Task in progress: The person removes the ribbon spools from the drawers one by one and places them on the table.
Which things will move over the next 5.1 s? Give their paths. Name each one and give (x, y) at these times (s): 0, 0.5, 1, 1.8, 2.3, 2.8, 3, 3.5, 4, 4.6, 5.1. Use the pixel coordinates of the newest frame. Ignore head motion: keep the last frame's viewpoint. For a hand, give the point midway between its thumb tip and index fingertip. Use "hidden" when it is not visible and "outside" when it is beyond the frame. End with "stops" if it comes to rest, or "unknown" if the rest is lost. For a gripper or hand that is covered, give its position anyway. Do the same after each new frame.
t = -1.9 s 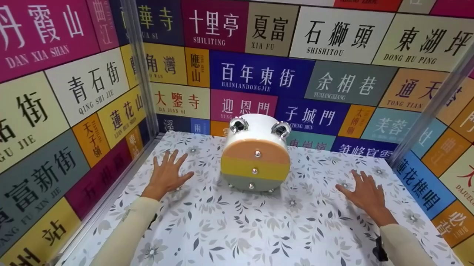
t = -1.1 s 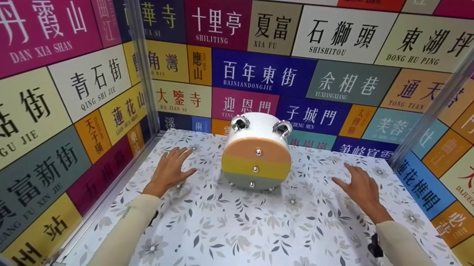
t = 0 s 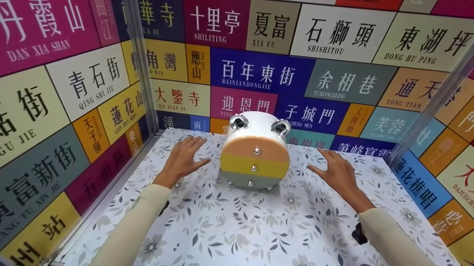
left hand: (213, 146) (219, 137) (228, 129) (236, 121) (239, 117) stops
right hand: (318, 153) (305, 150) (292, 146) (272, 150) (265, 152) (264, 150) (263, 150) (261, 147) (260, 146) (260, 149) (260, 154)

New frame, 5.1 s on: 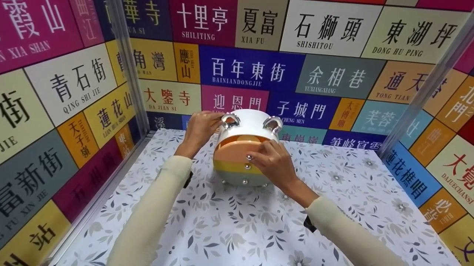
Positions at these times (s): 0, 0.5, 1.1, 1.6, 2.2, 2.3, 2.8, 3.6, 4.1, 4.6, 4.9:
orange drawer with silver knob: (247, 153) (247, 157) (247, 160) stops
right hand: (253, 152) (253, 158) (252, 164) (252, 167) (251, 167) (251, 167) (256, 147) (258, 144) (260, 149) stops

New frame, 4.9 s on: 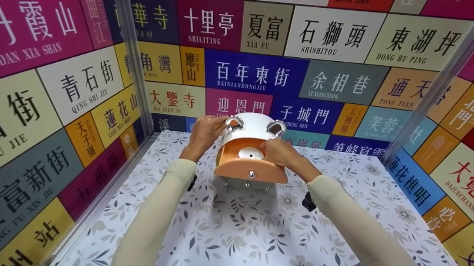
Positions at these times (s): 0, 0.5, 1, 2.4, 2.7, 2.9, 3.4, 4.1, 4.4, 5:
white spool of magenta ribbon: (251, 154) (252, 151) (253, 150) (272, 144) (287, 144) (295, 147) (314, 159) (328, 185) (330, 192) (325, 197)
right hand: (261, 154) (261, 155) (259, 151) (279, 142) (293, 143) (301, 146) (320, 158) (333, 182) (336, 187) (333, 195)

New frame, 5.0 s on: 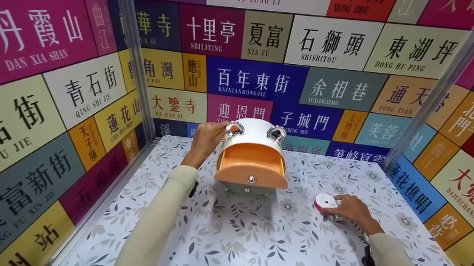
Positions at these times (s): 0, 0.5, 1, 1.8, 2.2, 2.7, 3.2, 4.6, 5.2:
right hand: (333, 201) (334, 200) (331, 187) (311, 170) (300, 163) (287, 159) (272, 166) (258, 173) (258, 164)

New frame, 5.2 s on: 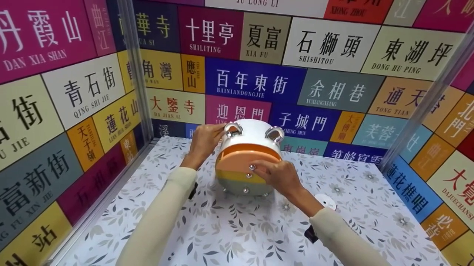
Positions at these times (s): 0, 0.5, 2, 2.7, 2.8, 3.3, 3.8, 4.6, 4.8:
right hand: (256, 164) (256, 158) (258, 166) (255, 171) (255, 172) (253, 172) (253, 173) (253, 177) (254, 178)

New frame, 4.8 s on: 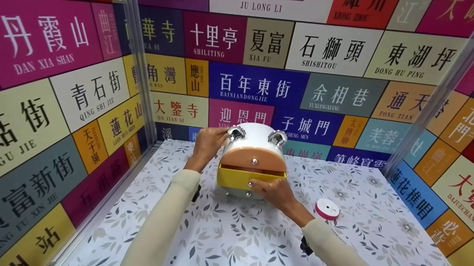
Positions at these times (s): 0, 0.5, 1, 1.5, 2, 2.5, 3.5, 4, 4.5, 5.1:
yellow drawer with silver knob: (251, 180) (251, 181) (251, 182) (251, 186) (251, 188) stops
right hand: (257, 182) (255, 180) (255, 182) (256, 187) (255, 191) (256, 194) (260, 188) (267, 171) (267, 180) (268, 182)

